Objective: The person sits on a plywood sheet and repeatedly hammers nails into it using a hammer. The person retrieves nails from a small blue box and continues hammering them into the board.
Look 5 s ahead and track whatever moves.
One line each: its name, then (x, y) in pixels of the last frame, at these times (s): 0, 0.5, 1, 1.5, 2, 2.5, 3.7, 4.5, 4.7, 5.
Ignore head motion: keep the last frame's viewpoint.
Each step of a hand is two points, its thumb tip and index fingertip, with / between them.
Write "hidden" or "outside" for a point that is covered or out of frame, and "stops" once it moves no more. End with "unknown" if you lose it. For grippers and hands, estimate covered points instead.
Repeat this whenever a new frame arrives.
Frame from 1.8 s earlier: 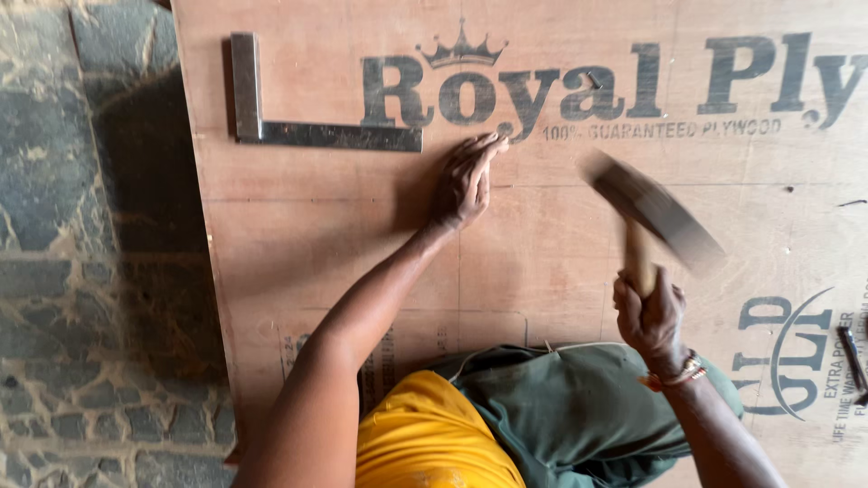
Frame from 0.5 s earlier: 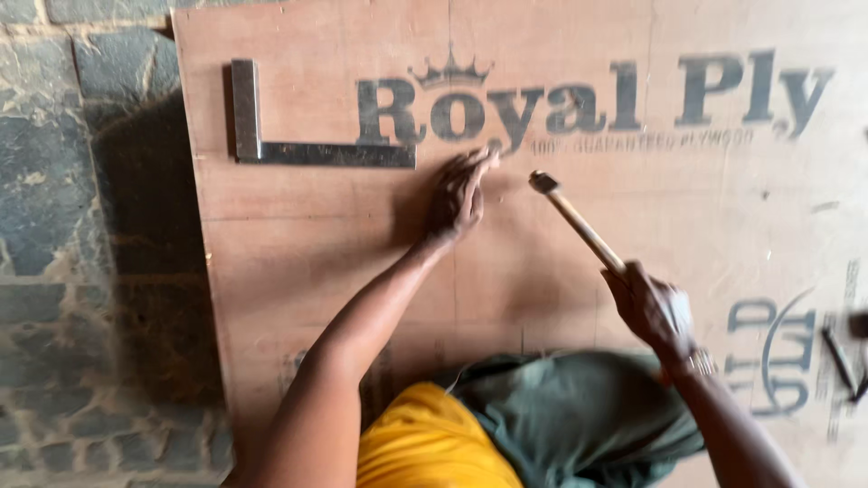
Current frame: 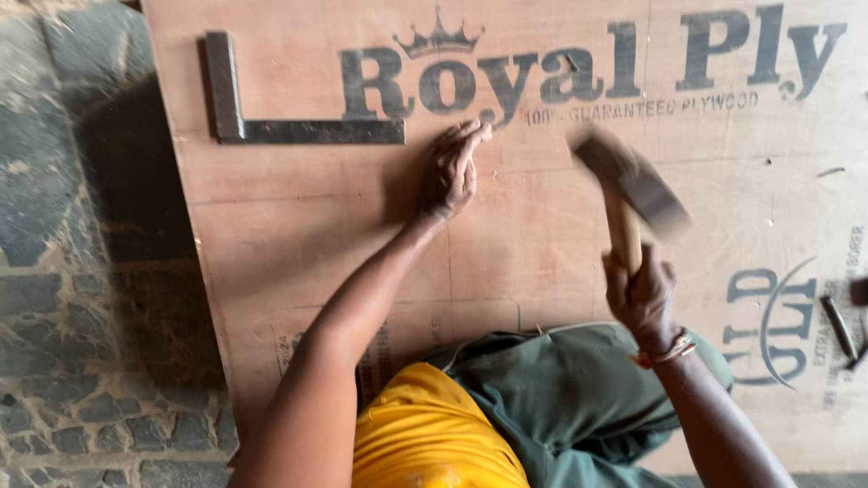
cross-peen hammer with light wooden handle: (624, 224) (558, 214) (597, 208) (706, 196) outside (857, 259) (746, 210) (690, 218) stops
small steel nail: hidden hidden hidden hidden hidden (793, 88) (622, 156) (622, 156) (625, 158) (618, 162)
left hand: (466, 153)/(484, 131) (461, 148)/(485, 122) (469, 159)/(486, 135) (491, 155)/(501, 138) (830, 98)/(849, 88) (794, 98)/(799, 95) (630, 156)/(635, 156) (626, 155)/(624, 156) (629, 152)/(631, 156) (598, 149)/(633, 135)
right hand: (609, 251)/(625, 256) (576, 258)/(598, 262) (592, 254)/(610, 259) (678, 251)/(659, 264) (810, 275)/(786, 286) (801, 261)/(779, 275) (721, 283)/(735, 293) (699, 267)/(712, 272) (703, 268)/(717, 271) (707, 270)/(719, 271)

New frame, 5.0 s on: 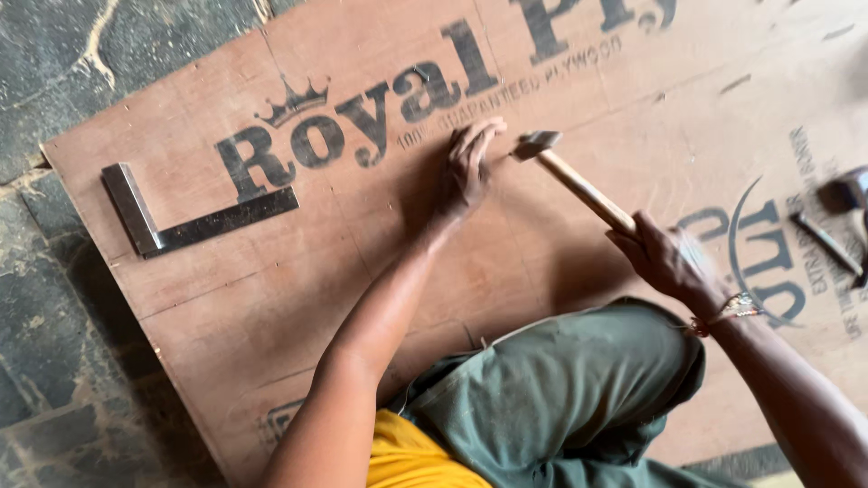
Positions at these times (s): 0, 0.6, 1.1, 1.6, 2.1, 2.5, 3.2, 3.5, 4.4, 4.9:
cross-peen hammer with light wooden handle: (586, 190) (664, 217) (602, 181) (669, 173) (576, 187) (592, 180) (651, 201) (680, 214) (696, 194) (684, 174)
small steel nail: (419, 76) (419, 76) (419, 76) (419, 76) (419, 76) (419, 76) (428, 79) (432, 80) (632, 105) (632, 105)
left hand: (474, 154)/(498, 130) (478, 150)/(495, 130) (476, 147)/(497, 125) (472, 150)/(488, 121) (473, 139)/(485, 112) (472, 137)/(490, 108) (429, 102)/(428, 76) (422, 78)/(424, 76) (629, 98)/(632, 97) (628, 100)/(629, 101)
right hand: (625, 240)/(641, 236) (625, 243)/(639, 239) (631, 229)/(651, 229) (638, 232)/(653, 231) (626, 223)/(641, 221) (621, 224)/(645, 229) (656, 257)/(680, 263) (676, 268)/(700, 284) (686, 252)/(703, 270) (678, 235)/(701, 256)

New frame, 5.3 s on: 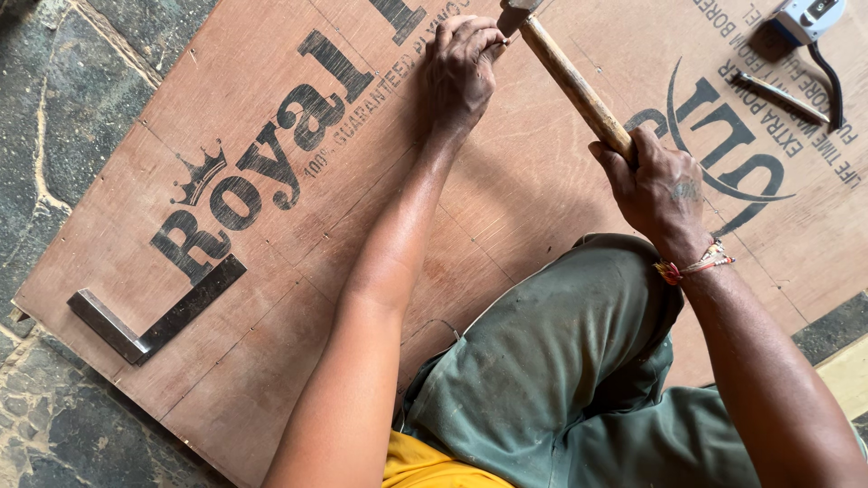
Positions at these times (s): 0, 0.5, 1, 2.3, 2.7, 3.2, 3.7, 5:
cross-peen hammer with light wooden handle: (571, 81) (571, 94) (598, 65) (601, 60) (601, 58) (611, 75) (627, 133) (630, 119)
left hand: (498, 42)/(498, 41) (493, 37)/(503, 37) (493, 50)/(495, 49) (461, 19)/(476, 10) (465, 29)/(479, 13) (458, 35)/(474, 13) (486, 31)/(489, 16) outside
right hand: (594, 151)/(629, 164) (600, 154)/(628, 165) (602, 143)/(625, 151) (622, 130)/(638, 141) (610, 136)/(630, 143) (635, 123)/(654, 136) (641, 193)/(669, 198) (647, 182)/(672, 188)

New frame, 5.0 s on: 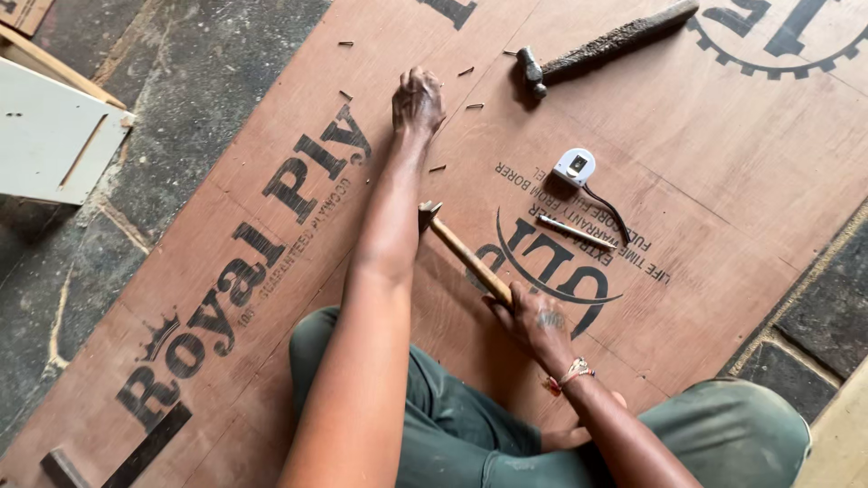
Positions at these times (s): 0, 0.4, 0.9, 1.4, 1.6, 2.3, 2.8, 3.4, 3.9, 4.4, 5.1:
cross-peen hammer with light wooden handle: (469, 258) (491, 230) (527, 238) (528, 238) (529, 212) (499, 182) (512, 171) (507, 180) (533, 128) (552, 158) (579, 150)
small steel nail: hidden (362, 165) (419, 136) (424, 136) (427, 135) (430, 134) (420, 139) stops
left hand: (439, 91)/(433, 85) (367, 163)/(367, 152) (426, 140)/(429, 136) (432, 134)/(434, 132) (435, 136)/(435, 133) (432, 137)/(435, 133) (427, 136)/(430, 132) (406, 135)/(417, 120) (406, 135)/(412, 125) (406, 133)/(417, 119) (410, 139)/(421, 129)
right hand: (492, 303)/(516, 305) (486, 271)/(500, 286) (487, 283)/(492, 305) (488, 275)/(489, 293) (482, 267)/(490, 266) (477, 230)/(493, 239) (486, 224)/(499, 235) (483, 221)/(495, 227) (491, 211)/(499, 216) (489, 217)/(497, 208) (496, 213)/(498, 217)

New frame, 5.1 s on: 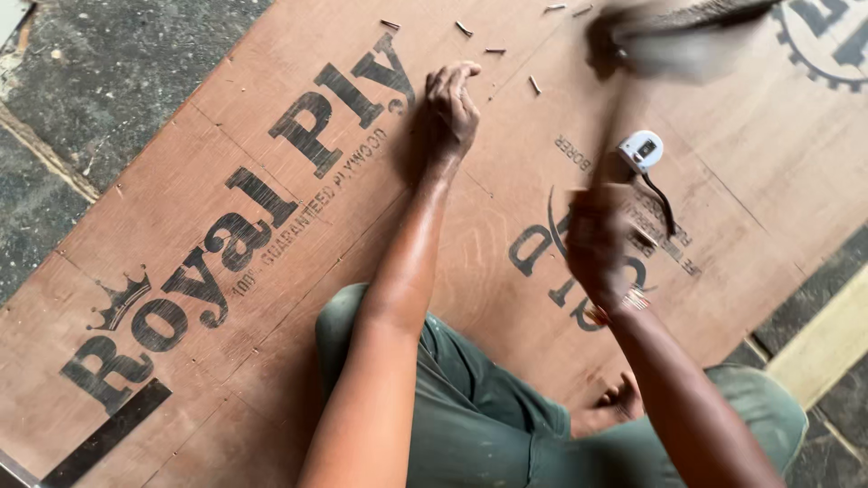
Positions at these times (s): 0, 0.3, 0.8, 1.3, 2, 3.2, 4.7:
cross-peen hammer with light wooden handle: (620, 129) (614, 110) (529, 245) (511, 263) (511, 263) (623, 137) (608, 202)
white and blue tape measure: (640, 150) (640, 150) (640, 150) (640, 150) (352, 203) (264, 276) (264, 276)
pencil: (643, 235) (643, 235) (643, 235) (651, 225) (350, 227) (279, 381) (279, 381)
small steel nail: (534, 85) (534, 85) (534, 85) (534, 85) hidden (497, 33) (555, 34)
left hand: (461, 92)/(475, 81) (460, 89)/(475, 76) (454, 70)/(458, 48) (309, 336)/(287, 325) (328, 390)/(294, 382) (499, 39)/(495, 26) (557, 29)/(563, 23)
right hand: (577, 200)/(574, 202) (585, 209)/(586, 211) (547, 315)/(546, 337) (644, 237)/(656, 232) (435, 208)/(449, 172) (650, 124)/(689, 94) (687, 202)/(681, 218)

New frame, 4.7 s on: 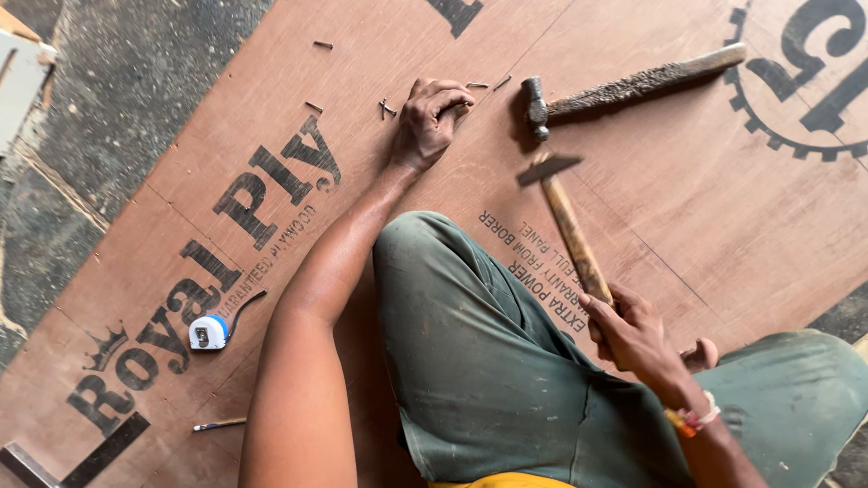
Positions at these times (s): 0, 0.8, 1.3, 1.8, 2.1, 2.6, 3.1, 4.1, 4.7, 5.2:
cross-peen hammer with light wooden handle: (572, 241) (527, 164) (547, 152) (581, 140) (615, 142) (546, 150) (579, 115) (557, 174) (578, 153) (644, 149)
ball-peen hammer with rough dark handle: (631, 85) (631, 85) (631, 85) (631, 85) (631, 85) (631, 85) (631, 85) (631, 85) (698, 47) outside
small steel nail: (323, 45) (323, 45) (323, 45) (323, 45) (323, 45) (323, 45) (323, 45) hidden (374, 22) (549, 10)
left hand: (464, 105)/(467, 100) (465, 102)/(467, 99) (464, 98)/(468, 98) (431, 90)/(446, 75) (432, 92)/(442, 81) (429, 78)/(440, 67) (430, 90)/(442, 80) (304, 72)/(312, 48) (370, 18)/(374, 17) (557, 5)/outside
right hand: (583, 293)/(584, 304) (532, 223)/(545, 225) (540, 210)/(554, 219) (541, 211)/(558, 212) (553, 216)/(566, 222) (551, 210)/(562, 214) (557, 209)/(576, 213) (562, 238)/(583, 243) (600, 219)/(602, 230) (657, 202)/(659, 216)

